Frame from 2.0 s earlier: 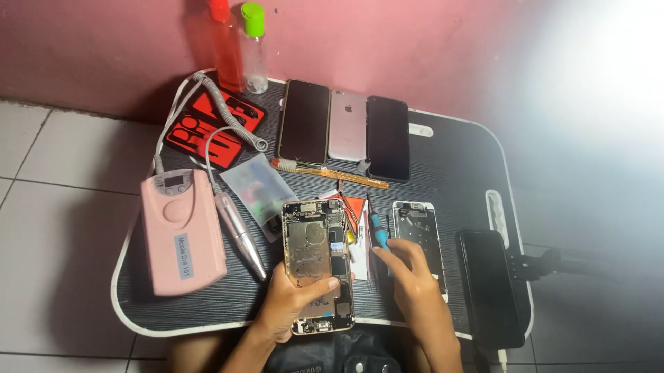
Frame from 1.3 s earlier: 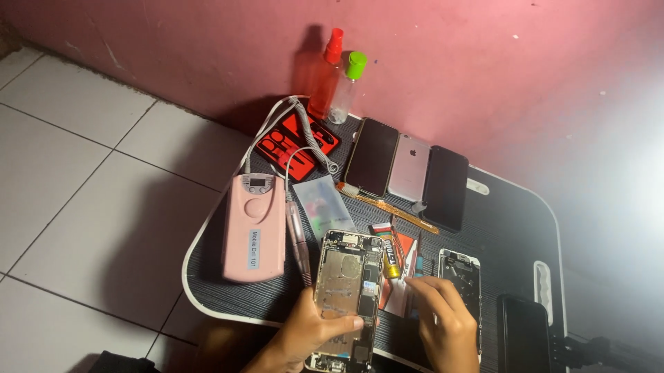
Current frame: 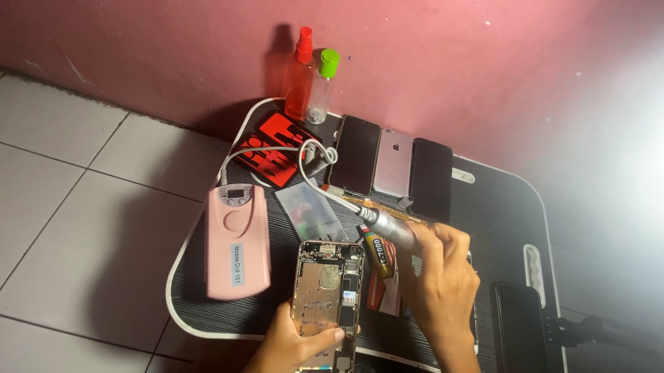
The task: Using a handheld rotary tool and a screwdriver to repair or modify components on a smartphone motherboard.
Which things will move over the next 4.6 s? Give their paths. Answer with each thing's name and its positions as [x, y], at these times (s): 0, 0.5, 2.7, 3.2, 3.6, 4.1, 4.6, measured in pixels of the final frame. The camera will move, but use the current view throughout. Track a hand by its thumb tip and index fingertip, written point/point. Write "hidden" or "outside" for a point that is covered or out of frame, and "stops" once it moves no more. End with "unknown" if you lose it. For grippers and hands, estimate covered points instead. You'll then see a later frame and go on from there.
opened smartphone chassis with motherboard: [327, 309] [323, 310] [202, 267] [207, 273] [222, 252] [251, 249] [229, 243]
silver rotary tool handpiece: [396, 231] [435, 280] hidden [305, 233] [327, 281] [394, 341] [400, 323]
pink rotary tool control unit: [238, 241] [238, 241] hidden [236, 233] [261, 231] [286, 227] [286, 227]
left hand: [334, 336]/[328, 304] [330, 340]/[327, 307] [217, 272]/[226, 255] [219, 275]/[219, 266] [235, 262]/[234, 236] [259, 265]/[264, 247] [242, 260]/[245, 240]
right hand: [406, 246]/[415, 224] [420, 307]/[412, 274] unknown

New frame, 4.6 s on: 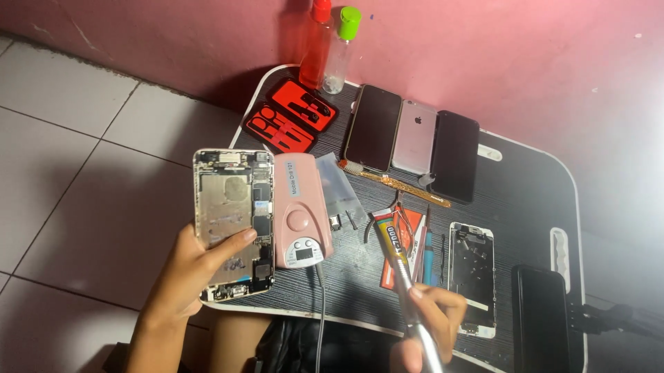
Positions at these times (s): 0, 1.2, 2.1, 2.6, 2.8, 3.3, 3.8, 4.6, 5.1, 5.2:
opened smartphone chassis with motherboard: [236, 225] [252, 256] [233, 245] [238, 247] [238, 248] [239, 246] [246, 239] [338, 283] stops
silver rotary tool handpiece: [414, 311] [325, 240] [326, 238] [322, 237] [321, 238] [322, 238] [394, 276] [414, 333] [370, 327] [369, 325]
left hand: [248, 242]/[251, 222] [263, 271]/[265, 248] [246, 257]/[246, 233] [250, 259]/[253, 239] [251, 260]/[252, 239] [251, 260]/[253, 238] [265, 256]/[269, 236] [346, 301]/[349, 283] [353, 304]/[357, 284] [352, 304]/[357, 283]
right hand: [410, 356]/[410, 291] [295, 233]/[305, 225] [306, 237]/[307, 222] [301, 238]/[303, 226] [301, 237]/[302, 225] [301, 235]/[302, 225] [372, 296]/[376, 259] [390, 306]/[408, 303] [358, 284]/[370, 300] [357, 282]/[368, 300]

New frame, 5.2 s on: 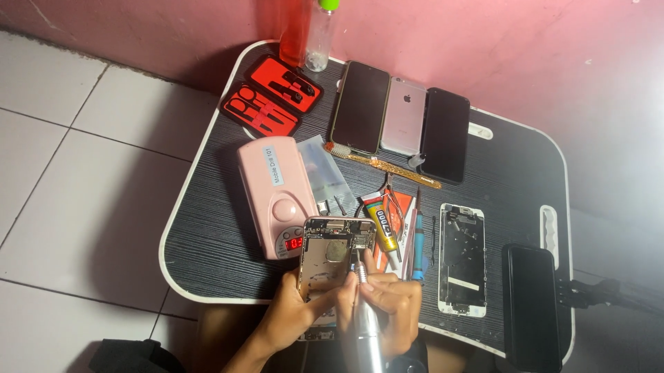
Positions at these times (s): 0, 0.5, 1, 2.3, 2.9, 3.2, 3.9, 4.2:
silver rotary tool handpiece: [365, 319] [368, 319] [370, 319] [383, 320] [373, 316] stops
right hand: [352, 275]/[364, 293] [354, 273]/[365, 290] [353, 272]/[366, 289] [371, 274]/[380, 288] [357, 267]/[371, 283] stops

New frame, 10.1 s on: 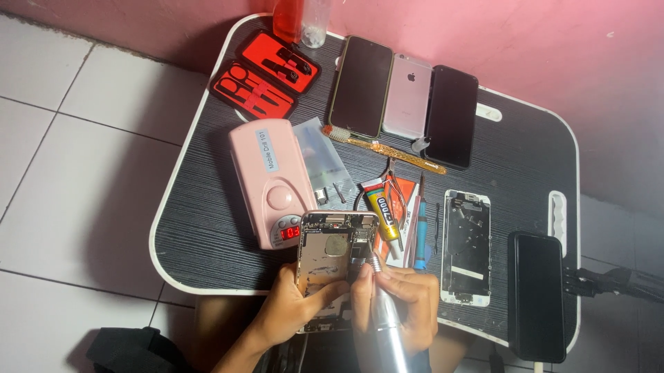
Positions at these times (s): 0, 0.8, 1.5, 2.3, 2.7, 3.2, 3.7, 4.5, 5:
opened smartphone chassis with motherboard: [332, 270] [332, 270] [333, 271] [236, 271] [220, 257] [224, 255] [223, 254] [330, 300] [343, 312]
silver rotary tool handpiece: [384, 315] [384, 315] [383, 315] [373, 290] [305, 244] [302, 247] [338, 219] [328, 212] [328, 212]
left hand: [344, 291]/[351, 269] [345, 291]/[351, 269] [345, 291]/[351, 270] [260, 291]/[256, 263] [241, 272]/[242, 256] [245, 271]/[245, 255] [241, 269]/[244, 257] [334, 329]/[334, 320] [343, 337]/[342, 322]
right hand: [367, 267]/[380, 279] [366, 268]/[378, 280] [366, 268]/[379, 280] [335, 243]/[353, 236] [286, 223]/[287, 203] [288, 227]/[286, 205] [346, 197]/[333, 183] [369, 261]/[376, 238] [389, 269]/[397, 249]

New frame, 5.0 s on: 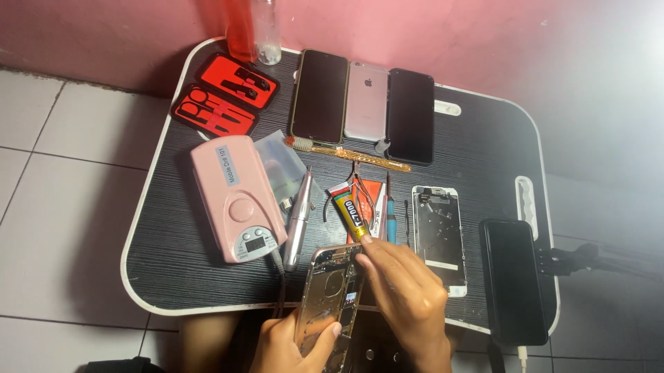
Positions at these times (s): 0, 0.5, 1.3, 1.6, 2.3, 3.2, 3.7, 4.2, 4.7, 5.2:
opened smartphone chassis with motherboard: [328, 309] [328, 305] [321, 302] [328, 306] [335, 306] [338, 311] [341, 310] [334, 311] [304, 306] [291, 302]
small metal phone bracket: [358, 252] [363, 243] [451, 224] [440, 213] hidden hidden hidden hidden hidden hidden
left hand: [329, 333]/[328, 319] [332, 332]/[330, 326] [328, 332]/[328, 314] [334, 331]/[334, 321] [340, 332]/[340, 323] [343, 341]/[343, 323] [344, 346]/[344, 320] [337, 339]/[336, 323] [315, 331]/[315, 320] [302, 328]/[304, 317]
right hand: [361, 261]/[366, 241] [372, 255]/[372, 236] [453, 232]/[453, 221] [448, 222]/[445, 215] [401, 257]/[405, 236] [386, 268]/[393, 257] [409, 269]/[406, 257] [369, 273]/[370, 259] [428, 260]/[428, 246] [404, 230]/[409, 220]

